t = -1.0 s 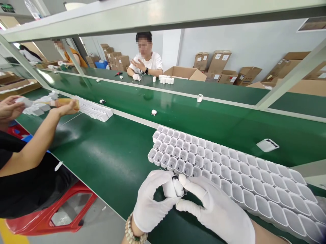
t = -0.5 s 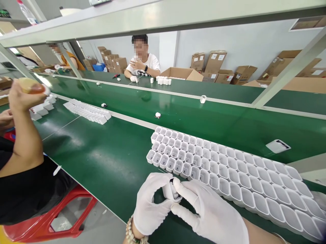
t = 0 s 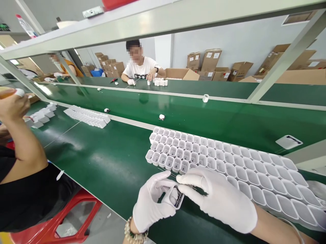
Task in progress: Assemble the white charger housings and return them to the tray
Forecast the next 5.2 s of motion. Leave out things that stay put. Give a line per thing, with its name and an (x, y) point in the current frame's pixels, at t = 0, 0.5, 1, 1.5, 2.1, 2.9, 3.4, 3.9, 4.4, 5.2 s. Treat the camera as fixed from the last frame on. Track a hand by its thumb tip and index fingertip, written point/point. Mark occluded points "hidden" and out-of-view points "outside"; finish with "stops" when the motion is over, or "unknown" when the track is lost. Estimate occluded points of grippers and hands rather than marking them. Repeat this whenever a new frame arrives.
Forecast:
white charger housing: (173, 197) (177, 199) (179, 199) (179, 178) hidden hidden outside stops
white charger housing: (152, 137) (152, 137) (152, 137) (152, 137) (151, 139) (177, 119) (195, 145) (197, 148) (200, 148) (208, 144)
white insert with circuit board: (162, 117) (162, 117) (162, 117) (162, 117) (162, 117) (202, 124) (215, 150) (210, 151) (210, 151) (215, 142)
left hand: (180, 203)/(171, 175) (180, 212)/(175, 179) (184, 202)/(178, 179) (190, 187)/(184, 165) (152, 144)/(155, 144) (180, 127)/(172, 119) (179, 149)/(204, 135) (182, 148)/(208, 138) (183, 145)/(211, 138) (204, 150)/(217, 146)
right hand: (181, 185)/(181, 194) (179, 184)/(184, 195) (186, 184)/(187, 189) (183, 198)/(169, 178) (199, 129)/(199, 125) (196, 133)/(194, 122) (208, 155)/(201, 139) (206, 159)/(197, 144) (206, 158)/(200, 151) (206, 152)/(204, 146)

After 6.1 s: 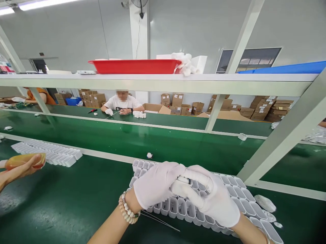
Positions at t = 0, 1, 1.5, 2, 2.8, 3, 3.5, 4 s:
white charger housing: (182, 182) (187, 156) hidden hidden (213, 160) stops
white charger housing: (135, 165) (135, 165) (134, 166) (145, 160) (166, 180) (167, 180) (171, 184) (177, 178)
white insert with circuit board: (184, 180) (188, 154) hidden hidden hidden hidden hidden hidden
white insert with circuit board: (149, 155) (149, 155) (149, 155) (158, 163) (181, 184) (181, 184) (181, 183) (184, 177)
left hand: (180, 186)/(186, 170) (130, 172)/(138, 155) (142, 166)/(140, 162) (150, 165)/(152, 156) (157, 190)/(164, 189) (157, 185)/(163, 188) (167, 193)/(172, 186) (171, 186)/(178, 175)
right hand: (184, 185)/(175, 177) (182, 156)/(184, 155) (179, 155)/(182, 152) unknown

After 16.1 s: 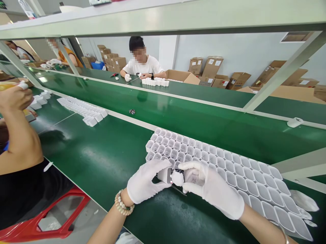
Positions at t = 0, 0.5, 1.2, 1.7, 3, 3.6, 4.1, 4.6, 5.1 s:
white charger housing: (165, 176) (164, 176) (165, 175) (169, 179) (180, 182) hidden hidden (213, 131) (213, 131)
white charger housing: (150, 157) (150, 157) (150, 157) (150, 157) (150, 157) (150, 157) (145, 146) (157, 160) (158, 164)
white insert with circuit board: (177, 178) (177, 177) (174, 176) (174, 181) (183, 183) hidden hidden hidden hidden
white insert with circuit board: (132, 112) (132, 112) (132, 112) (132, 112) (132, 112) (132, 112) (165, 126) (145, 152) (165, 162)
left hand: (169, 182)/(171, 166) (169, 180)/(173, 167) (167, 182)/(173, 168) (173, 187)/(178, 172) (183, 195)/(182, 167) (147, 152)/(151, 150) (149, 147)/(148, 151) (161, 167)/(162, 155) (163, 172)/(165, 159)
right hand: (183, 187)/(177, 169) (180, 186)/(177, 171) (180, 187)/(175, 170) (173, 187)/(171, 172) (166, 200)/(165, 178) (190, 128)/(192, 126) (176, 127)/(179, 126) (181, 163)/(177, 148) (174, 173)/(168, 160)

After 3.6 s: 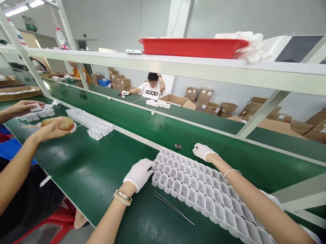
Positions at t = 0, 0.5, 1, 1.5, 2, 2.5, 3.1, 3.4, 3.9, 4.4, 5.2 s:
white charger housing: (156, 178) (151, 165) (165, 180) (167, 184) (168, 184) (167, 187) (168, 188) (169, 188) (174, 189) (179, 199) (180, 200)
white insert with circuit board: (178, 146) (181, 148) (184, 170) (184, 178) (180, 177) (179, 179) (180, 184) (185, 184) (197, 190) (198, 200) (199, 198)
left hand: (150, 171)/(154, 170) (154, 166)/(152, 170) (167, 189)/(169, 175) (171, 195)/(174, 180) (169, 192)/(174, 180) (171, 196)/(172, 183) (175, 197)/(173, 190) (174, 197)/(173, 185) (173, 198)/(175, 184) (173, 210)/(181, 208) (174, 204)/(184, 199)
right hand: (191, 150)/(193, 148) (178, 147)/(181, 147) (188, 186)/(183, 169) (182, 196)/(177, 181) (182, 196)/(177, 182) (175, 198)/(173, 179) (169, 204)/(170, 200) (169, 202)/(171, 200) (174, 198)/(170, 178) (179, 213)/(163, 184) (176, 217)/(165, 178)

